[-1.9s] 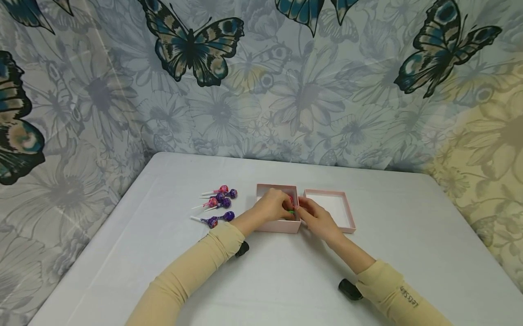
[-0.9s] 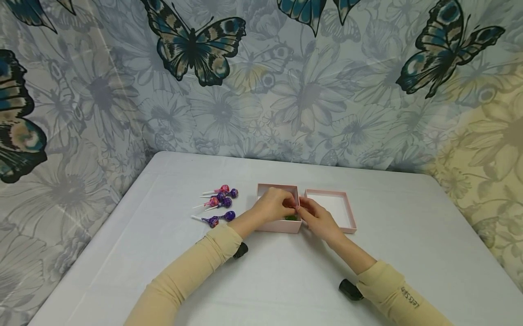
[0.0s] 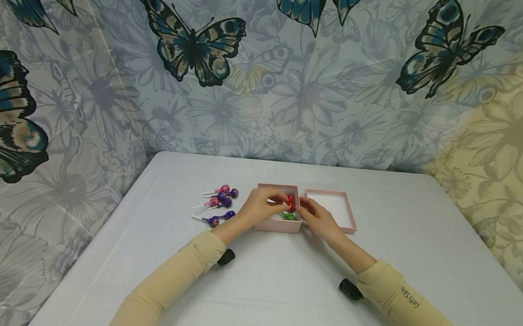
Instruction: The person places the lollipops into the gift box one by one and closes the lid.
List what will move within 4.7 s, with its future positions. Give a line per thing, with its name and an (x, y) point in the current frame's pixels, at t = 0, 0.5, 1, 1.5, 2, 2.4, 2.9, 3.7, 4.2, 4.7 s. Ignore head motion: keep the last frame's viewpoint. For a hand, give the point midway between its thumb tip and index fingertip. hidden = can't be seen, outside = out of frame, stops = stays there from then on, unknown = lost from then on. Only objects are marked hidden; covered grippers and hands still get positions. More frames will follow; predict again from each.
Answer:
dark purple lollipop: (227, 216) (227, 216) (227, 216) (227, 216) (227, 216) (227, 216) (229, 215) (230, 213) (232, 206) (243, 196)
left hand: (296, 204) (282, 201) (260, 207) (238, 210) (232, 212) (232, 215) (238, 217) (240, 215) (242, 208) (252, 199)

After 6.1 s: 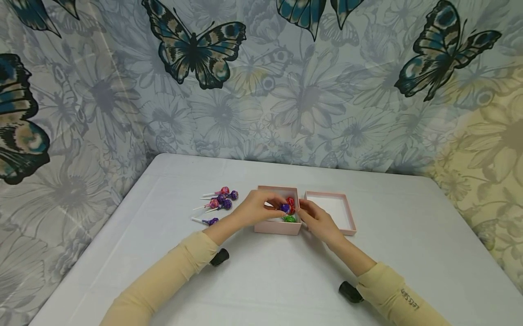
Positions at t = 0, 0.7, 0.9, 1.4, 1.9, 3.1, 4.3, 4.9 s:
dark purple lollipop: (283, 207) (285, 219) (286, 220) (288, 220) hidden hidden hidden hidden
left hand: (294, 211) (293, 222) (292, 222) (295, 222) (298, 223) (282, 197) (265, 207) (257, 203)

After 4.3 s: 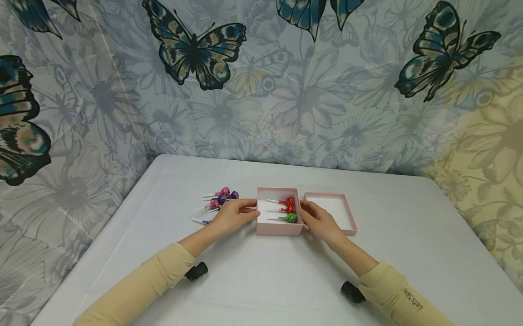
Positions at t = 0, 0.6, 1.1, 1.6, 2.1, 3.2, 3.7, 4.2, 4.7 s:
purple and pink lollipop: (207, 222) (207, 222) (207, 222) (207, 222) (213, 222) (227, 216) (239, 204) (260, 190) (281, 189)
left hand: (266, 207) (258, 203) (233, 204) (224, 221) (224, 225) (236, 217) (248, 205) (269, 191) (291, 190)

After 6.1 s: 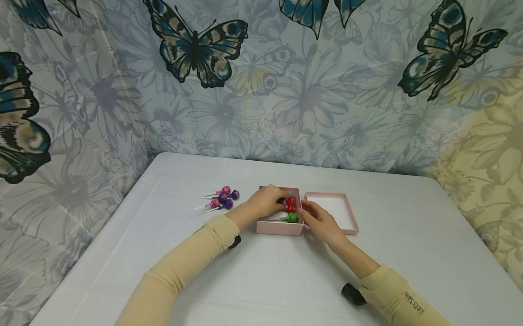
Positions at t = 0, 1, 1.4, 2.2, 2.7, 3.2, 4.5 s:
left hand: (295, 206) (296, 202) (294, 195) (270, 191) (247, 195) (232, 198) (237, 205)

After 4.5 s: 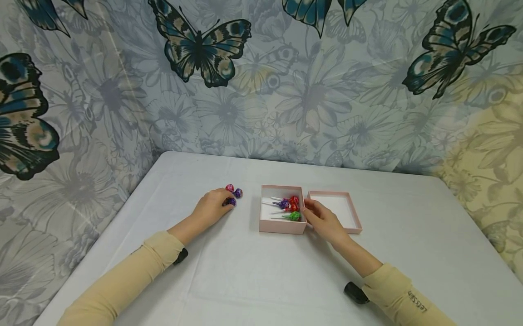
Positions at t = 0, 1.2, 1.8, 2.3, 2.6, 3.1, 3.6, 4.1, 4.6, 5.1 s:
purple lollipop: (231, 201) (241, 198) (252, 192) (275, 188) (284, 193) (290, 204) (287, 210) stops
left hand: (240, 203) (249, 201) (261, 194) (284, 189) (293, 194) (298, 205) (297, 211) stops

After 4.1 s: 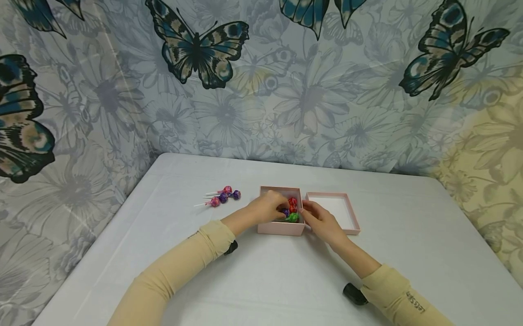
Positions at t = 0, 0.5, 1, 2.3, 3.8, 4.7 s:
left hand: (295, 214) (294, 216) (295, 215) (281, 193) (224, 198) (222, 202)

